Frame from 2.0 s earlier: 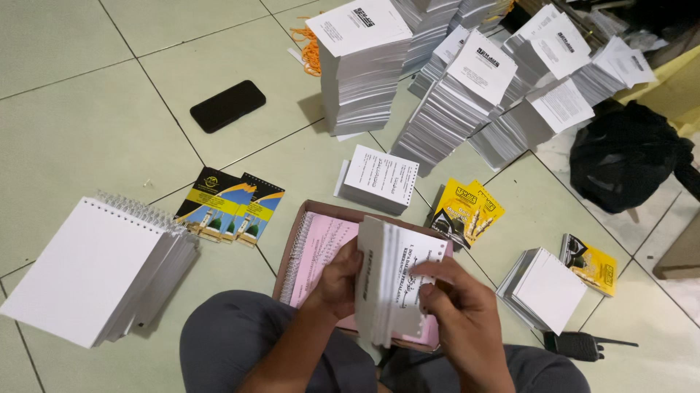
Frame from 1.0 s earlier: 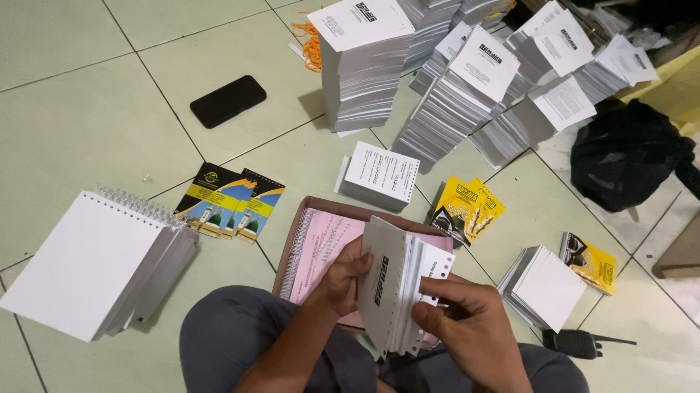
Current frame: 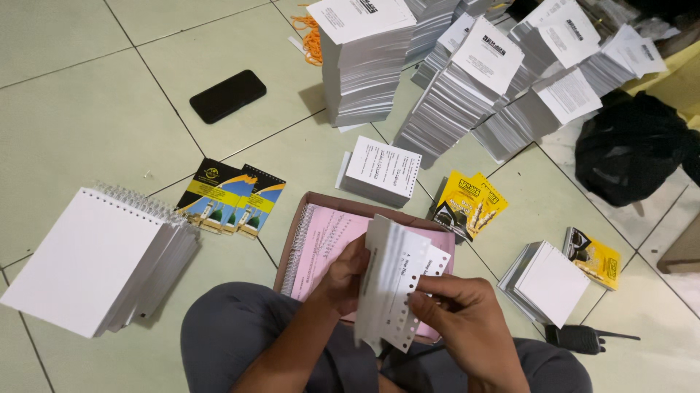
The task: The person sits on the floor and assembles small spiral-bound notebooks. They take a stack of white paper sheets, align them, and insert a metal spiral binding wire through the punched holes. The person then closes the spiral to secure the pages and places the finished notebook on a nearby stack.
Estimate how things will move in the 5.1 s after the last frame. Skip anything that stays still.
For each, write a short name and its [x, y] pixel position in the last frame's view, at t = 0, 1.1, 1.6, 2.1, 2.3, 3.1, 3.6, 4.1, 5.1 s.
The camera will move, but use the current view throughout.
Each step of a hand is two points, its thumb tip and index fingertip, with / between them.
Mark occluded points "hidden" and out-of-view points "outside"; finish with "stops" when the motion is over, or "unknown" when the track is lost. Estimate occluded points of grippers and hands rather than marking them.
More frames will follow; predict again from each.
right hand: [409, 300]/[405, 287] [413, 307]/[407, 287] [411, 306]/[404, 289] [410, 306]/[404, 284] [411, 306]/[405, 288] [418, 299]/[405, 287] [419, 284]/[436, 232] [419, 289]/[415, 310] [412, 315]/[414, 300]

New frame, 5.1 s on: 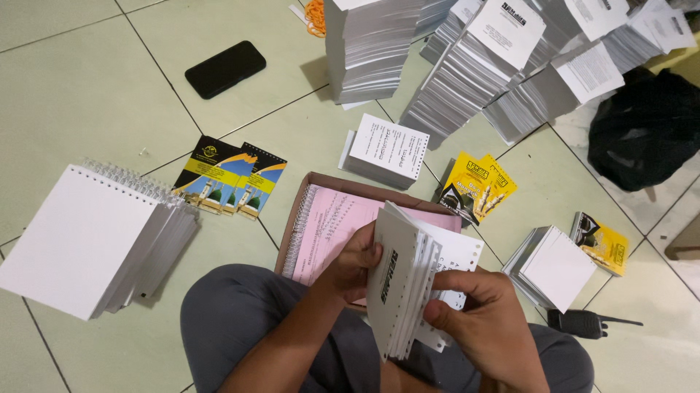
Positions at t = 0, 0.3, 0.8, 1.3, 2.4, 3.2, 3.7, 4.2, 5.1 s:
stack of punched white pages: [411, 277] [411, 278] [411, 278] [409, 277] [408, 276] [415, 275] [417, 276] [416, 279] [376, 228]
left hand: [379, 250]/[404, 231] [380, 250]/[406, 235] [379, 250]/[406, 233] [378, 248]/[403, 231] [379, 249]/[403, 234] [384, 247]/[405, 230] [394, 248]/[411, 230] [388, 248]/[411, 237] [351, 222]/[356, 200]
right hand: [419, 305]/[421, 289] [418, 304]/[421, 290] [417, 304]/[418, 288] [420, 308]/[422, 289] [425, 301]/[428, 288] [441, 292]/[436, 247] [453, 286]/[464, 236] [444, 269]/[453, 252] [484, 216]/[504, 189]

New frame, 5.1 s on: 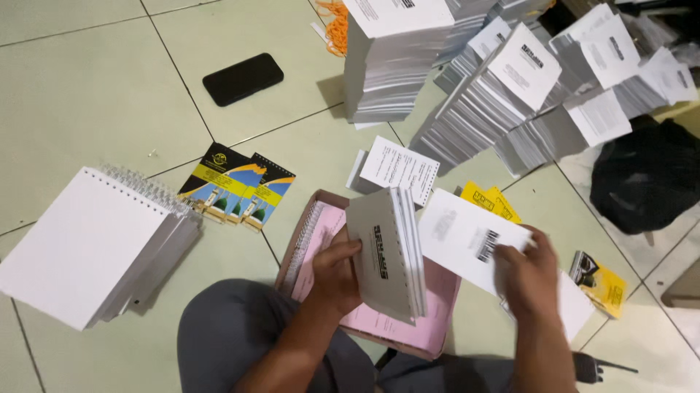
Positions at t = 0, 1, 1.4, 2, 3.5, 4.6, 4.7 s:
stack of punched white pages: [386, 254] [426, 282] [402, 289] [405, 292] [512, 332] [474, 332] [477, 333]
loose white title pages: [472, 240] [407, 177] stops
cardboard box with pink paper: [370, 275] [370, 275] [370, 275] [370, 275] [351, 261] [356, 252] [356, 252]
left hand: [361, 246]/[368, 225] [408, 282]/[404, 263] [383, 295]/[380, 262] [386, 296]/[390, 271] [463, 341]/[427, 296] [467, 341]/[450, 298] [469, 342]/[456, 307]
right hand: [493, 250]/[514, 224] [441, 298]/[450, 284] [414, 310]/[432, 280] [424, 307]/[438, 285] [520, 354]/[526, 337] [479, 338]/[505, 321] [481, 339]/[502, 327]

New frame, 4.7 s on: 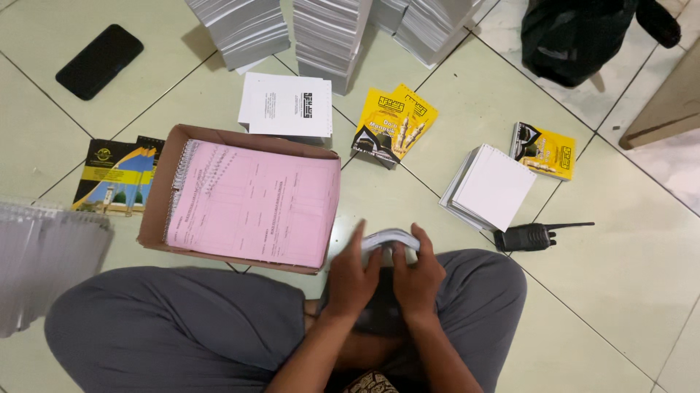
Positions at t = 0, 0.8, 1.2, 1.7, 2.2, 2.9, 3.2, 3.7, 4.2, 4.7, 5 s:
stack of punched white pages: [389, 239] [391, 235] [391, 236] [392, 232] [391, 243] [391, 242] [391, 241] [394, 242] [453, 234] [475, 275] [474, 273]
left hand: [378, 250]/[363, 220] [371, 240]/[383, 224] [381, 245]/[362, 208] [369, 245]/[375, 214] [381, 250]/[376, 221] [379, 251]/[377, 236] [384, 248]/[376, 238] [389, 247]/[383, 228] [459, 212]/[464, 201] [472, 198]/[456, 188] [450, 195]/[446, 189]
right hand: [398, 244]/[416, 225] [409, 248]/[410, 231] [404, 250]/[421, 216] [415, 242]/[414, 221] [395, 249]/[412, 217] [399, 254]/[406, 223] [393, 247]/[400, 235] [403, 249]/[412, 235] [466, 247]/[473, 217] [494, 270]/[484, 242] [489, 268]/[484, 238]

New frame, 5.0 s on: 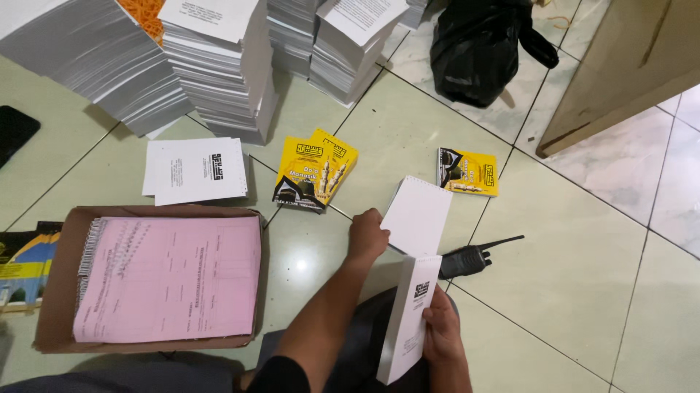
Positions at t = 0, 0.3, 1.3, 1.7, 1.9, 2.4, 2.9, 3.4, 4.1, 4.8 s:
stack of punched white pages: [409, 317] [416, 287] [405, 282] [402, 282] [402, 284] [404, 280] [407, 279] [390, 281] [348, 266] [344, 259]
blank white cover sheet: [417, 216] [375, 211] [303, 188] [310, 180] [306, 180] [319, 205] [343, 269] [382, 278] hidden hidden
yellow printed cover sheet: [302, 172] [302, 172] [302, 172] [302, 172] [299, 170] [334, 203] [361, 252] [371, 253] hidden hidden
left hand: [384, 232]/[379, 226] [349, 239]/[349, 228] [285, 211]/[284, 198] [299, 185]/[274, 180] [284, 191]/[278, 184] [295, 227]/[299, 203] [315, 286]/[323, 258] [354, 286]/[357, 265] [330, 279]/[327, 256] [336, 268]/[331, 257]
right hand: [422, 311]/[416, 277] [429, 298]/[429, 265] [417, 290]/[415, 259] [414, 289]/[412, 257] [416, 288]/[414, 257] [416, 289]/[420, 255] [411, 286]/[418, 256] [432, 269]/[411, 246] [354, 279]/[361, 250] [353, 267]/[355, 252]

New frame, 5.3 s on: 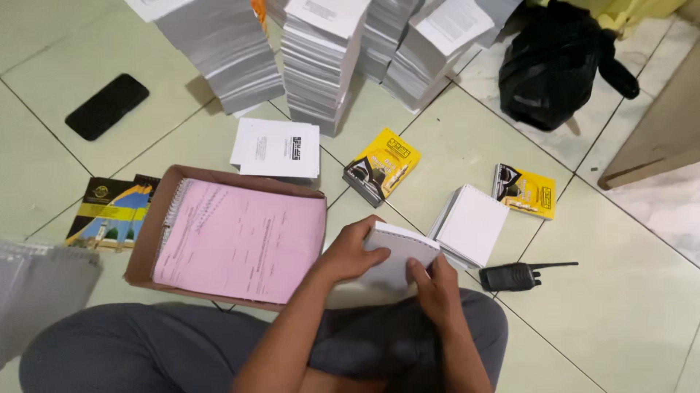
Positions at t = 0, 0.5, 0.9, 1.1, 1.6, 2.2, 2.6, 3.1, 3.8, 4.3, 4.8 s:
stack of punched white pages: [394, 260] [357, 285] [306, 327] [300, 328] [392, 291] [393, 289] [368, 298] [353, 306] [349, 310] stops
blank white cover sheet: [392, 264] [357, 286] [310, 326] [304, 326] [396, 290] [397, 289] [371, 298] [355, 306] [351, 310] stops
spiral binding wire: [208, 210] [208, 210] [208, 210] [208, 210] [206, 212] [203, 215] [241, 223] [333, 249] [355, 263] stops
left hand: [386, 255]/[386, 238] [343, 265]/[346, 250] [247, 304]/[312, 254] [260, 297]/[294, 282] [226, 201]/[214, 184] [209, 204]/[212, 204] [246, 225]/[241, 209] [339, 265]/[349, 220] [355, 251]/[376, 253] [358, 257]/[357, 257] [364, 258]/[353, 270]
right hand: [418, 265]/[423, 260] [375, 282]/[373, 256] [333, 310]/[327, 288] [324, 311]/[321, 286] [400, 291]/[400, 276] [403, 289]/[398, 275] [378, 295]/[376, 274] [367, 301]/[362, 278] [361, 301]/[354, 284] stops

